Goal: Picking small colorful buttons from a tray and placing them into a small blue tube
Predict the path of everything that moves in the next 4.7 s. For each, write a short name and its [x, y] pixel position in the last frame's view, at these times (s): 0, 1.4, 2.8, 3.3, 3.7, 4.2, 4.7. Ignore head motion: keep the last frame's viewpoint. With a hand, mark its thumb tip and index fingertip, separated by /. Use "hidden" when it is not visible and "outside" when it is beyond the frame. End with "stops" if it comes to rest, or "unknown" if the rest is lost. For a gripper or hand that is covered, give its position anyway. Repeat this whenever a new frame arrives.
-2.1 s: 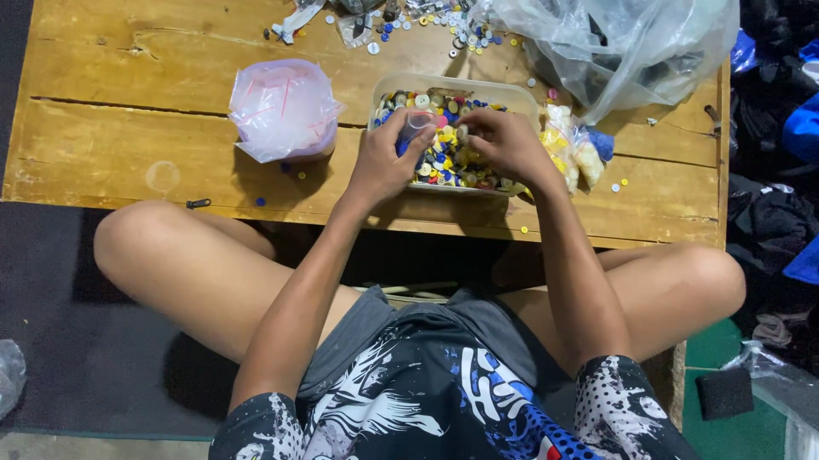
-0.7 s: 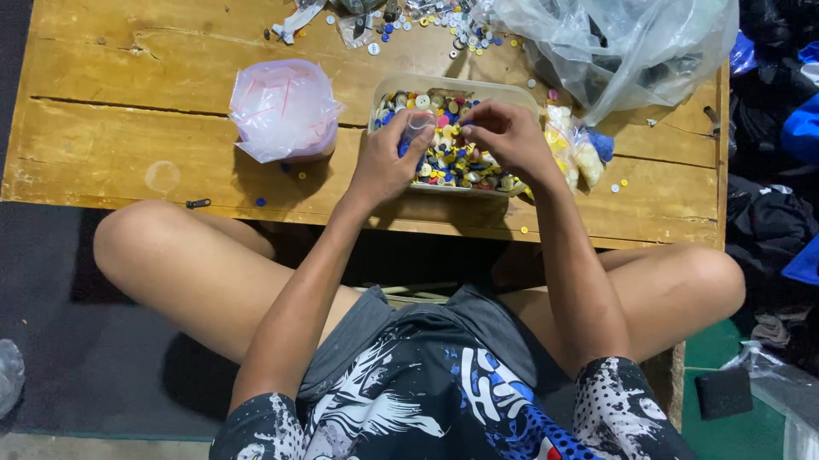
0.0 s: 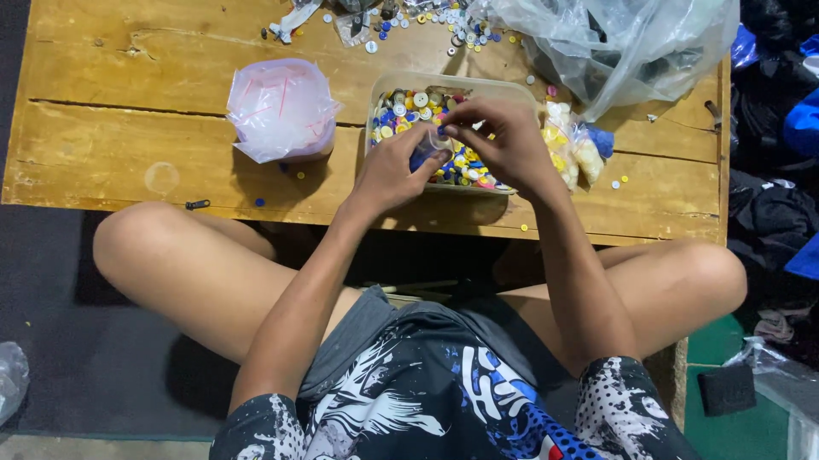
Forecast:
right hand: [445, 129]/[441, 120] [471, 127]/[462, 115] [474, 124]/[468, 103] [476, 121]/[471, 105] [473, 110]/[471, 94] [450, 131]/[440, 116] [456, 110]/[451, 99]

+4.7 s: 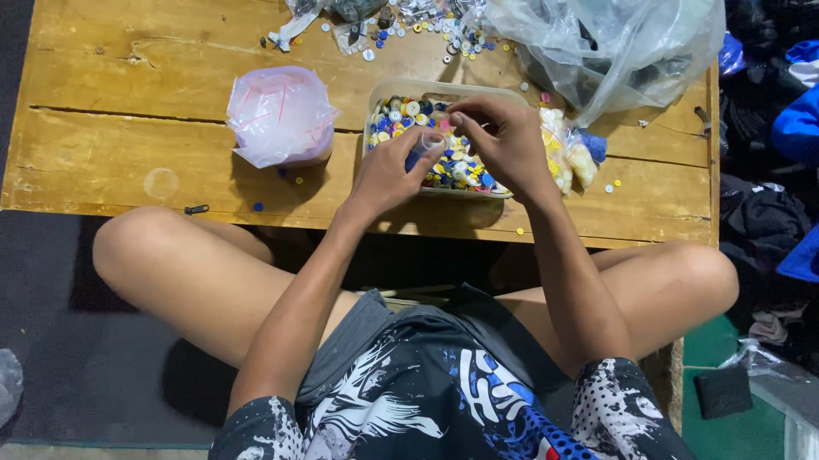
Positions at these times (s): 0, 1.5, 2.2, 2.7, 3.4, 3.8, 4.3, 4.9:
small clear plastic pouch of blue buttons: [425, 149] [424, 151] [410, 136] [410, 134] [409, 136] [412, 141] [420, 148] [428, 157]
left hand: [437, 155]/[442, 137] [436, 163]/[438, 134] [425, 156]/[415, 112] [427, 148]/[417, 119] [420, 150]/[422, 120] [433, 150]/[428, 122] [438, 161]/[434, 130] [444, 171]/[441, 139]
right hand: [452, 114]/[448, 104] [455, 112]/[444, 94] [457, 144]/[447, 128] [464, 146]/[453, 127] [475, 122]/[460, 111] [464, 142]/[454, 129] [472, 119]/[457, 111] [469, 140]/[448, 132]

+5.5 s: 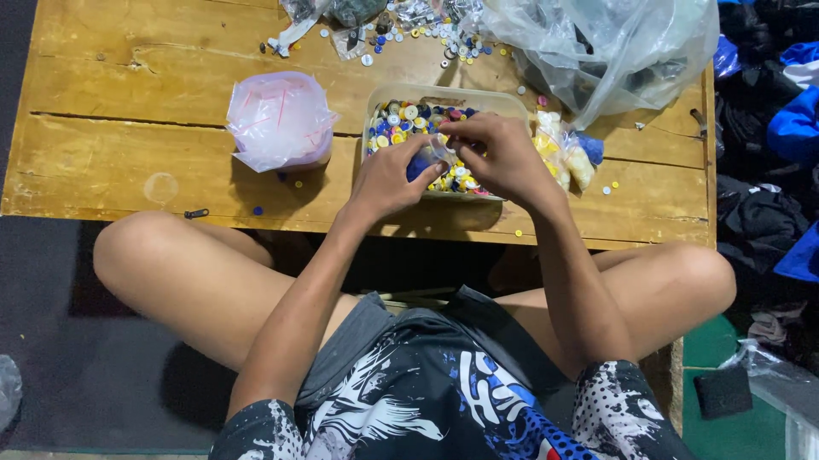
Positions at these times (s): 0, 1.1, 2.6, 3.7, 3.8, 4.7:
small clear plastic pouch of blue buttons: [427, 157] [416, 145] [423, 153] [425, 152] [419, 149] [396, 131]
left hand: [440, 166]/[440, 142] [435, 145]/[433, 131] [437, 162]/[439, 141] [434, 166]/[441, 139] [435, 156]/[440, 138] [417, 128]/[400, 97]
right hand: [460, 143]/[440, 128] [459, 143]/[444, 134] [448, 140]/[439, 125] [446, 132]/[438, 124] [451, 124]/[444, 116] [453, 140]/[442, 126]

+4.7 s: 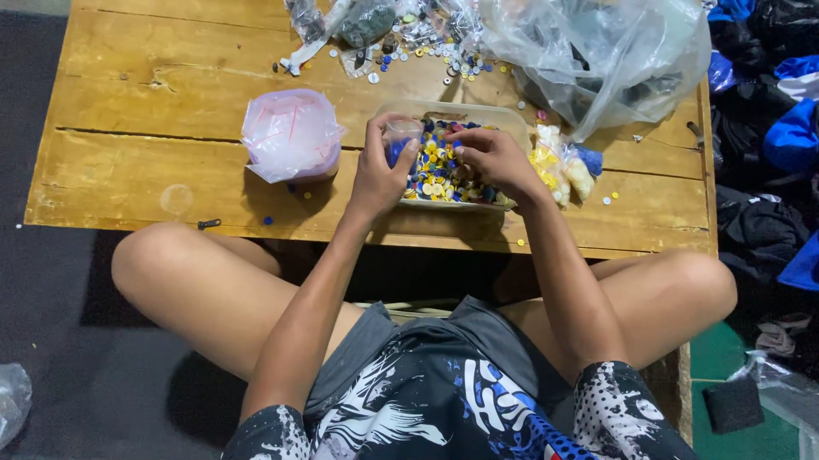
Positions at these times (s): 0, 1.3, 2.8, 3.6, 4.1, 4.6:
small clear plastic pouch of blue buttons: [402, 143] [425, 158] [413, 155] stops
left hand: [421, 140]/[405, 112] [447, 160]/[442, 146] [428, 140]/[430, 133] [427, 141]/[429, 136] [429, 142]/[432, 137] [436, 150]/[434, 141]
right hand: [456, 153]/[446, 139] [449, 144]/[447, 129] [466, 155]/[451, 138] [460, 154]/[451, 143] [438, 163]/[437, 159] [460, 144]/[451, 135]

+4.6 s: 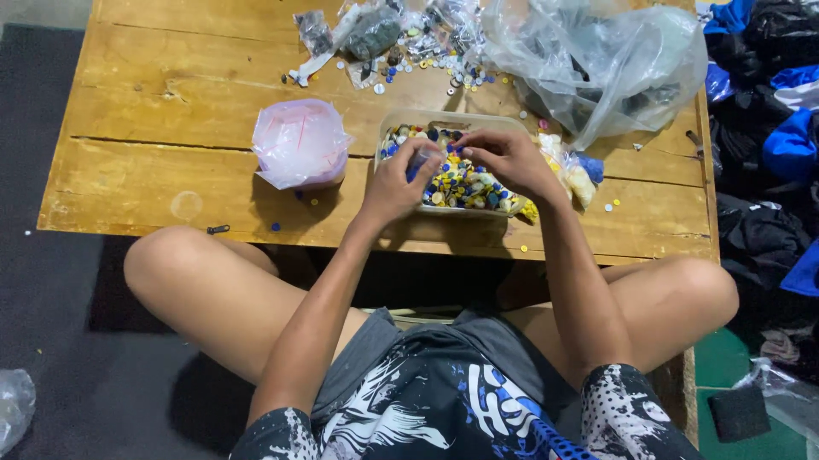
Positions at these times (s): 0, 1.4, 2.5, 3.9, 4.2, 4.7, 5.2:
right hand: [464, 152]/[455, 143] [451, 167]/[439, 147] [449, 157]/[449, 155] [459, 135]/[461, 124] [486, 139]/[468, 116] [467, 144]/[447, 108] [496, 189]/[489, 183]

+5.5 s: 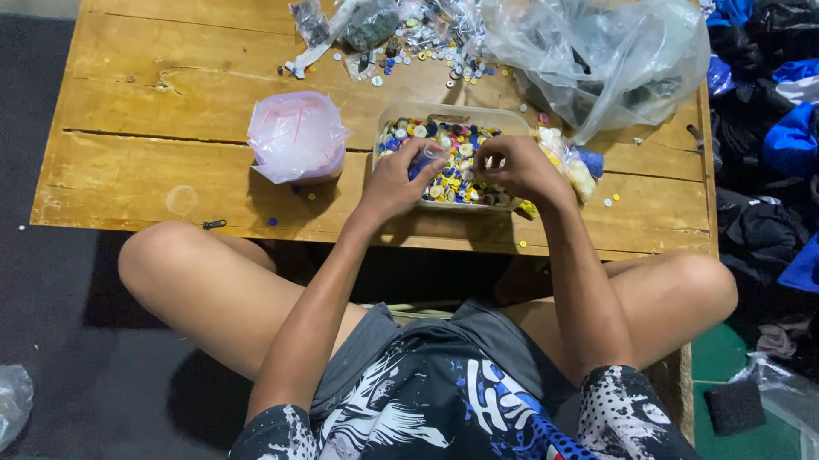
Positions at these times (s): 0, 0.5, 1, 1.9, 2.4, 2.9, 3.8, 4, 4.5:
small clear plastic pouch of blue buttons: [425, 158] [431, 164] [419, 154] [415, 152] [429, 163] [415, 154] [423, 156] [423, 156] [409, 148]
left hand: [446, 163]/[443, 149] [448, 170]/[445, 152] [434, 151]/[438, 142] [433, 146]/[432, 139] [447, 169]/[441, 150] [430, 143]/[432, 138] [445, 160]/[436, 142] [447, 167]/[434, 137] [431, 145]/[423, 132]
right hand: [479, 179]/[474, 168] [464, 144]/[462, 130] [463, 144]/[453, 131] [458, 149]/[454, 136] [452, 146]/[451, 130] [470, 128]/[463, 113] [449, 134]/[440, 123] [457, 124]/[446, 114] [439, 172]/[427, 156]

